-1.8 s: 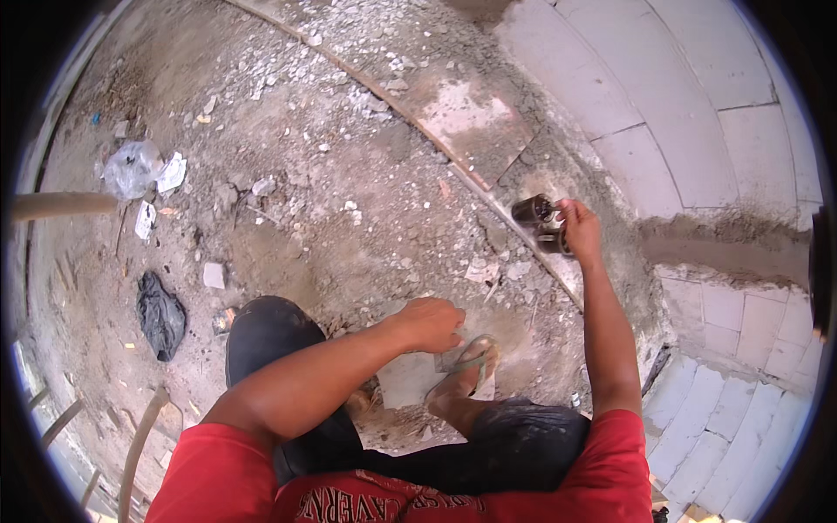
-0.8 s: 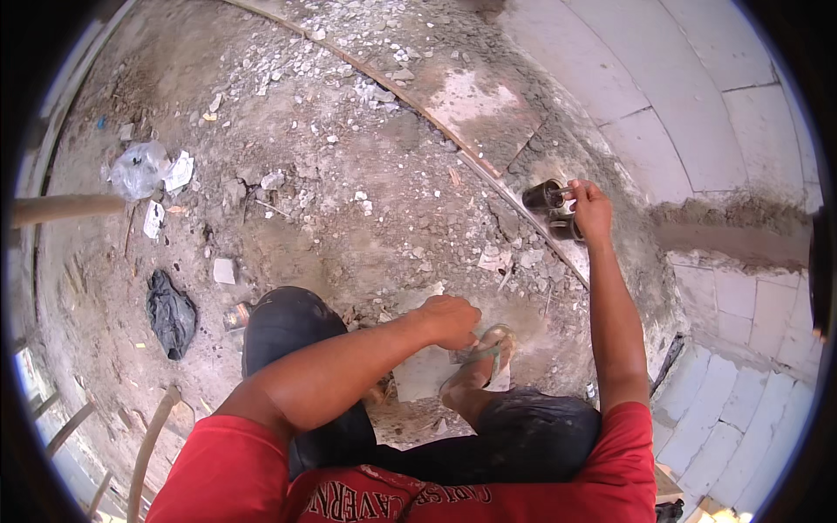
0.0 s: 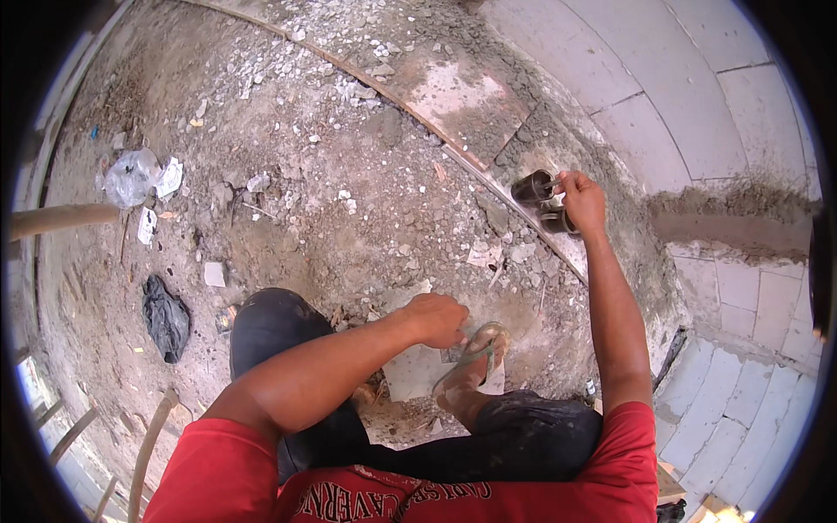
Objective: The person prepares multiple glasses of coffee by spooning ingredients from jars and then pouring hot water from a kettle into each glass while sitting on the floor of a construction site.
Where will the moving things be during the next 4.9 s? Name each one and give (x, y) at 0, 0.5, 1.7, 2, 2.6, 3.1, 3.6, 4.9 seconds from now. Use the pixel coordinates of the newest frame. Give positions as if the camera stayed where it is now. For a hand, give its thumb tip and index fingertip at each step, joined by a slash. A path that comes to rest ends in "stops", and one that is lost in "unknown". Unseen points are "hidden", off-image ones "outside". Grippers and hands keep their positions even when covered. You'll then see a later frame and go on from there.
metal spoon: (551, 184) (553, 183) (553, 183) (551, 184) (573, 181) (551, 187) stops
right hand: (565, 173)/(561, 178) (566, 173)/(563, 179) (567, 171)/(563, 177) (566, 175)/(562, 179) (605, 172)/(599, 181) (563, 179)/(561, 184) (568, 172)/(562, 180) (567, 173)/(562, 180)

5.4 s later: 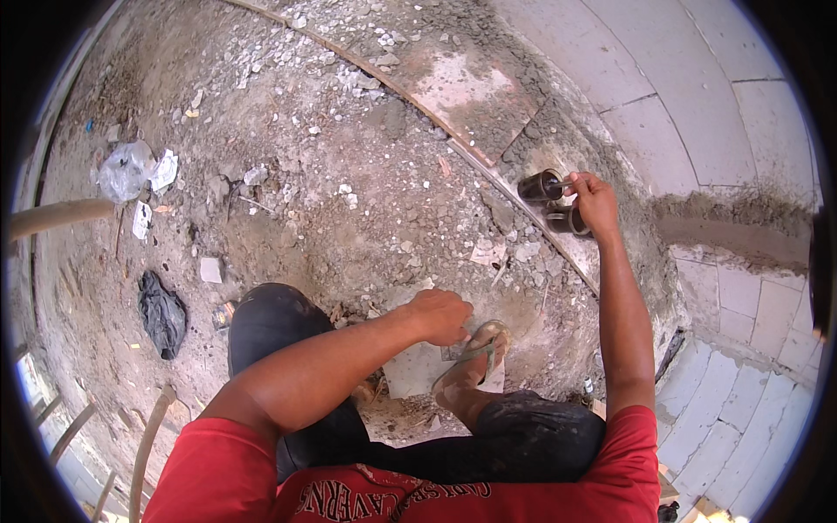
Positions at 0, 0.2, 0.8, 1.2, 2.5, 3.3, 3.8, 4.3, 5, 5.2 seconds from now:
metal spoon: (561, 184) (558, 182) (568, 185) (567, 188) (603, 191) (589, 219) stops
right hand: (576, 174)/(570, 180) (576, 174)/(570, 180) (578, 176)/(574, 181) (577, 183)/(571, 188) (638, 191)/(627, 192) (600, 213)/(597, 215) (617, 218)/(608, 219) (609, 215)/(601, 219) stops

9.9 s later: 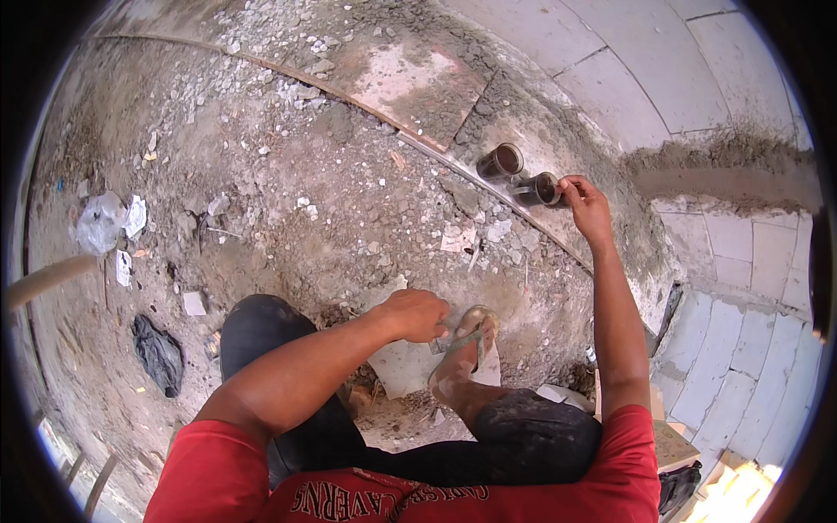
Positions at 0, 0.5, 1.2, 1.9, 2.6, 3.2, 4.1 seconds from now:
right hand: (566, 182)/(561, 184) (593, 182)/(585, 190) (567, 179)/(568, 183) (588, 177)/(582, 184) (572, 180)/(568, 186) (572, 175)/(568, 183) (581, 183)/(575, 189)

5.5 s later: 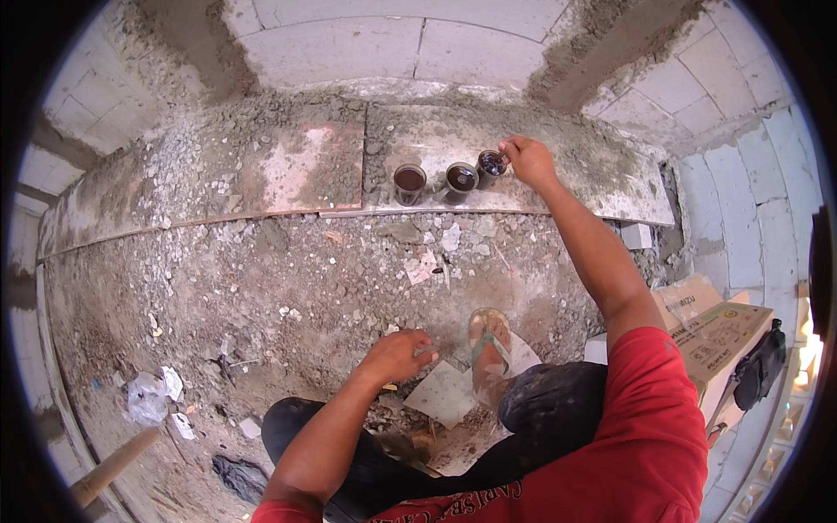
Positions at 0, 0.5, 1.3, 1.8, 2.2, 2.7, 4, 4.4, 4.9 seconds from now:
right hand: (507, 141)/(508, 148) (507, 143)/(510, 150) (499, 145)/(504, 150) (501, 142)/(505, 149) (498, 142)/(504, 148) (491, 150)/(495, 149) (498, 145)/(505, 150) (498, 145)/(503, 146) (533, 131)/(534, 143)

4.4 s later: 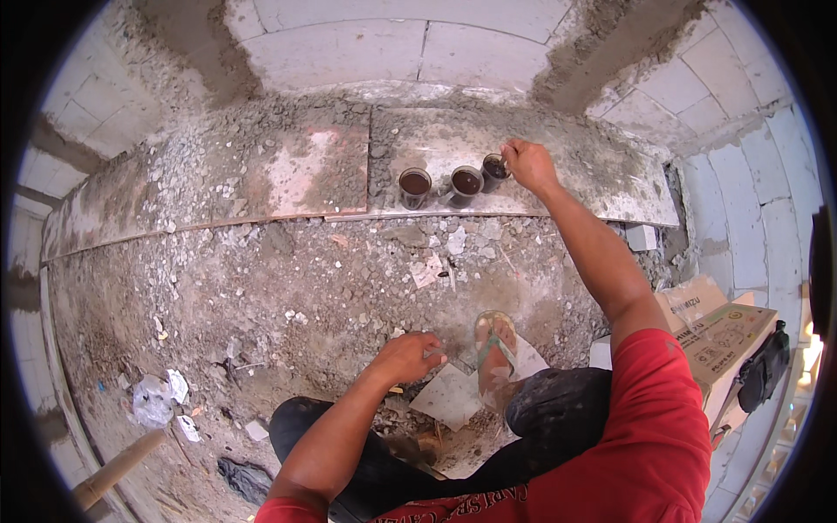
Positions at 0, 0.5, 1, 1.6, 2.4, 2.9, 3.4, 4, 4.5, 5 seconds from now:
right hand: (500, 148)/(505, 148) (535, 133)/(536, 145) (506, 148)/(511, 152) (505, 145)/(509, 151) (507, 147)/(511, 155) (503, 149)/(505, 153) (526, 138)/(526, 149) (512, 141)/(517, 149) (510, 144)/(516, 150) (516, 125)/(524, 135)

